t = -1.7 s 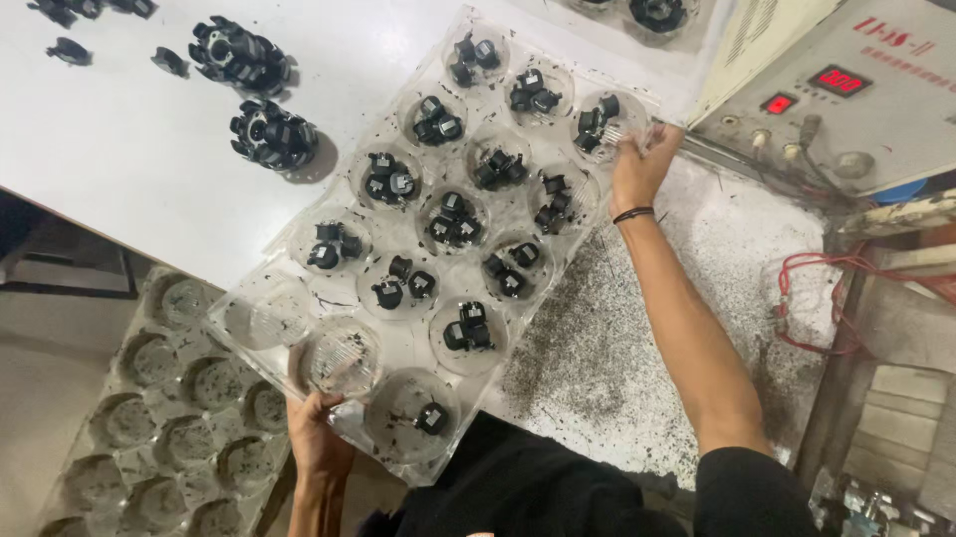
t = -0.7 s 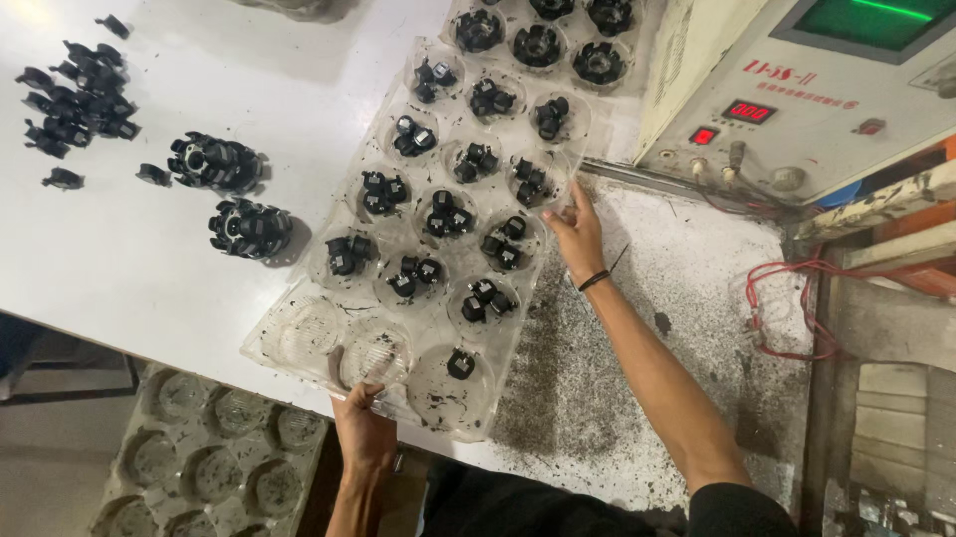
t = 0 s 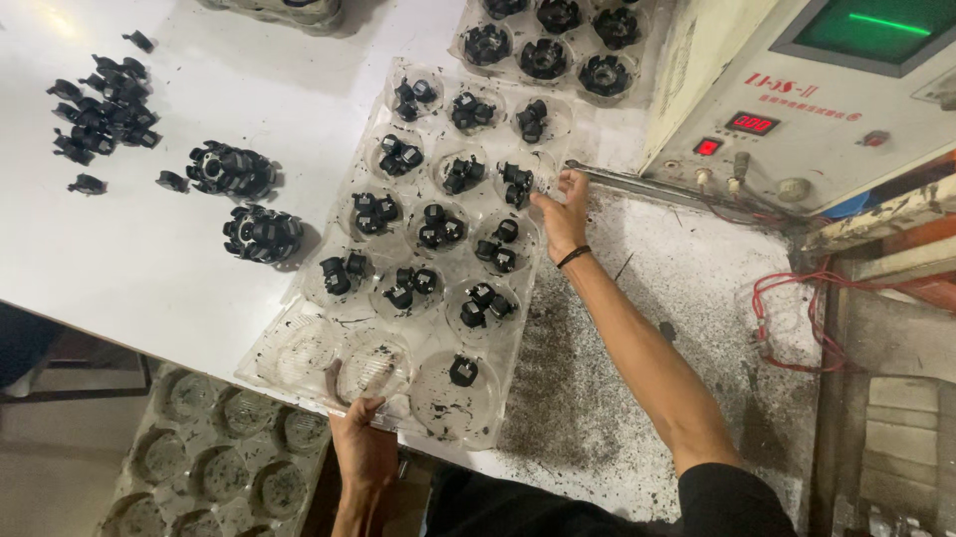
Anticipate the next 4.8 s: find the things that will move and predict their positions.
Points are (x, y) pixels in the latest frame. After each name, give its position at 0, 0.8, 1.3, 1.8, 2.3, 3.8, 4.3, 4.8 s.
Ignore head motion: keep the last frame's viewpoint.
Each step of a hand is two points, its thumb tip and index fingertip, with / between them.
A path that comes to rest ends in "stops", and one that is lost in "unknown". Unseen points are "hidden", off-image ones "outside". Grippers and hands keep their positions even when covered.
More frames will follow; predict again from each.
clear plastic tray of small black parts: (426, 257) (441, 249) (458, 241) (457, 242) (455, 247) (536, 18) (554, 27) (554, 27)
black ring-shaped stator core: (260, 230) (260, 230) (260, 230) (260, 230) (260, 230) (260, 230) (251, 230) (290, 229)
black ring-shaped stator core: (273, 243) (273, 243) (273, 243) (273, 243) (273, 243) (273, 243) (288, 241) (302, 238)
red test lead wires: (796, 316) (796, 316) (796, 316) (796, 316) (796, 316) (796, 316) (790, 306) (885, 312)
left hand: (376, 404)/(337, 357) (378, 377)/(334, 327) (392, 370)/(350, 317) (401, 363)/(359, 312) (394, 368)/(356, 322) (479, 96)/(450, 79) (340, 234)/(302, 190) (321, 232)/(316, 211)
right hand: (530, 190)/(560, 162) (556, 158)/(575, 136) (581, 150)/(598, 130) (576, 168)/(599, 145) (606, 250)/(626, 224) (719, 346)/(737, 322) (722, 353)/(728, 324) (794, 325)/(790, 329)

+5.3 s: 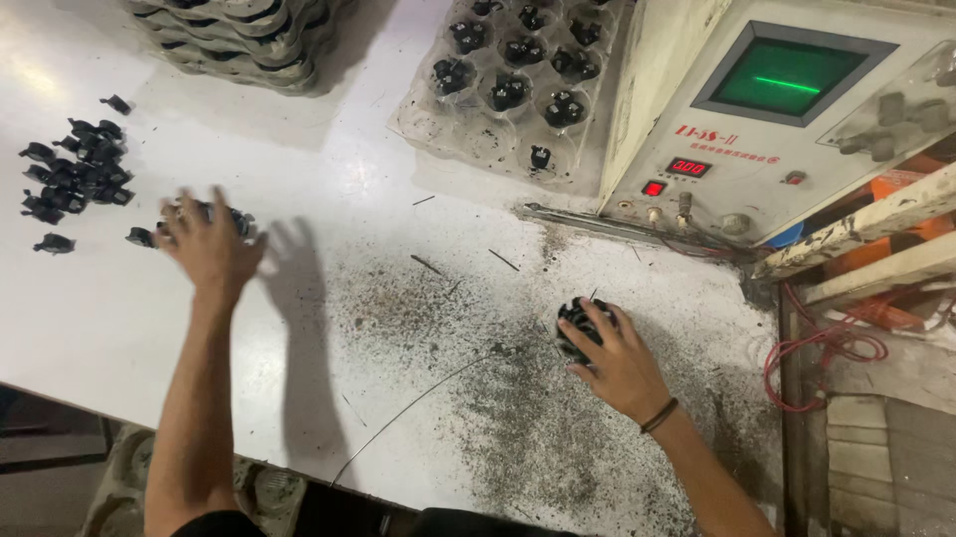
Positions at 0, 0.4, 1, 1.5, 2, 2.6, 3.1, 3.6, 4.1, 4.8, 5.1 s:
black ring-shaped stator core: (587, 325) (590, 324) (634, 351) (607, 404) (634, 420) (643, 389) (636, 381) (646, 462) stops
black ring-shaped stator core: (586, 337) (589, 336) (631, 362) (633, 340) (640, 319) stops
black ring-shaped stator core: (194, 221) (245, 226) (503, 246) (503, 252) (503, 252) (503, 252) (503, 252) (503, 252) (503, 252) (577, 395) (580, 385)
black ring-shaped stator core: (209, 224) (256, 230) (508, 276) (506, 279) (506, 279) (506, 279) (506, 279) (506, 279) (506, 279) (506, 279) (502, 298)
black ring-shaped stator core: (226, 225) (268, 233) (548, 310) (548, 310) (533, 292) (555, 332) (579, 374) (644, 380) (653, 378) stops
black ring-shaped stator core: (241, 228) (281, 236) (571, 322) (571, 322) (571, 322) (571, 322) (571, 322) (571, 322) (586, 359) (584, 314) (584, 314)
left hand: (276, 230)/(214, 172) (288, 244)/(237, 200) (514, 261)/(497, 239) (577, 419)/(601, 389) (543, 325)/(574, 299) (578, 320)/(577, 289) (560, 407)/(571, 378) (617, 407)/(628, 380) (543, 337)/(540, 296) (555, 384)/(564, 356) (516, 332)/(502, 305)
right hand: (564, 374)/(558, 323) (557, 359)/(595, 326) (598, 372)/(629, 349) (618, 375)/(629, 345) (614, 440)/(639, 430) (617, 415)/(645, 392) (619, 407)/(634, 389) (611, 485)/(637, 467) (558, 388)/(580, 371) (573, 377)/(575, 352) (561, 427)/(578, 402)

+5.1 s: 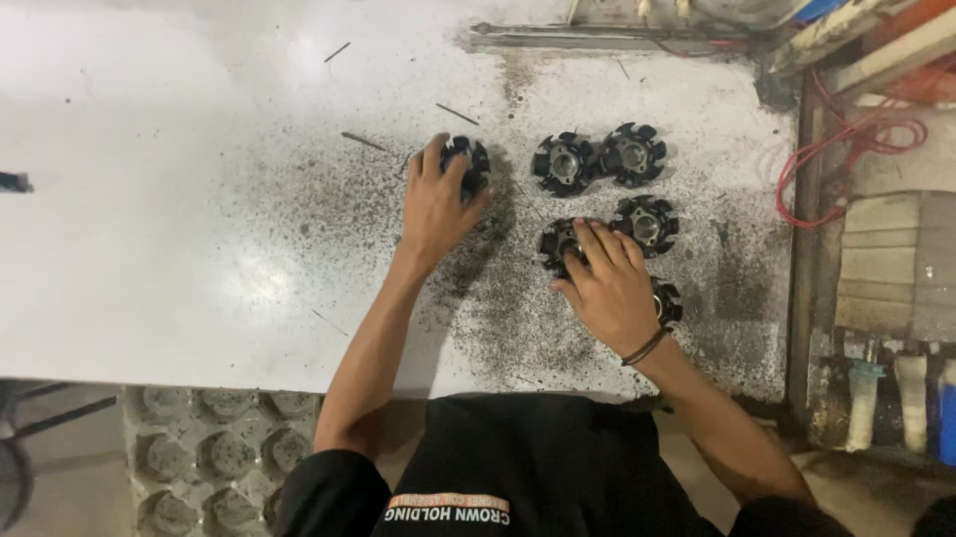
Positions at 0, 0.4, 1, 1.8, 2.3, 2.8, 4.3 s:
black ring-shaped stator core: (460, 167) (564, 316) (569, 299) stops
metal file with blue and white handle: outside outside outside outside (680, 353) (734, 407) (741, 339)
left hand: (493, 198)/(471, 170) (541, 323)/(549, 285) (436, 235)/(437, 222) (587, 336)/(608, 319) (684, 394)/(698, 390) (598, 317)/(626, 311) (598, 236)/(630, 215)
right hand: (556, 288)/(571, 259) (561, 319)/(563, 286) (641, 353)/(652, 333) (938, 486)/outside (675, 418)/(711, 409) (743, 425)/(737, 387) (747, 348)/(742, 327)

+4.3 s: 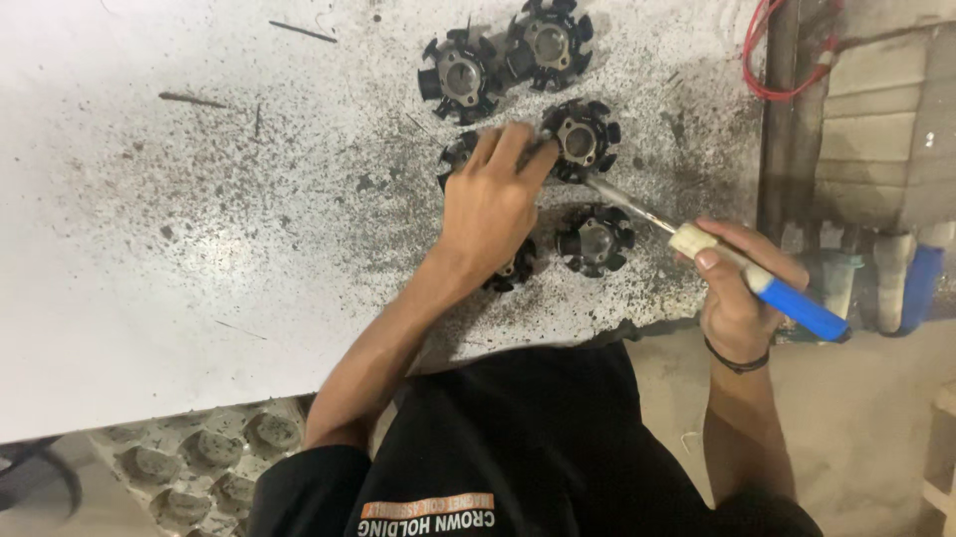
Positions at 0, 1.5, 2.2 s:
metal file with blue and white handle: (705, 249) (684, 119) (676, 95)
left hand: (525, 164)/(557, 130) (496, 73)/(523, 35) (525, 84)/(533, 68)
right hand: (711, 258)/(706, 233) (699, 123)/(697, 96) (683, 98)/(688, 66)

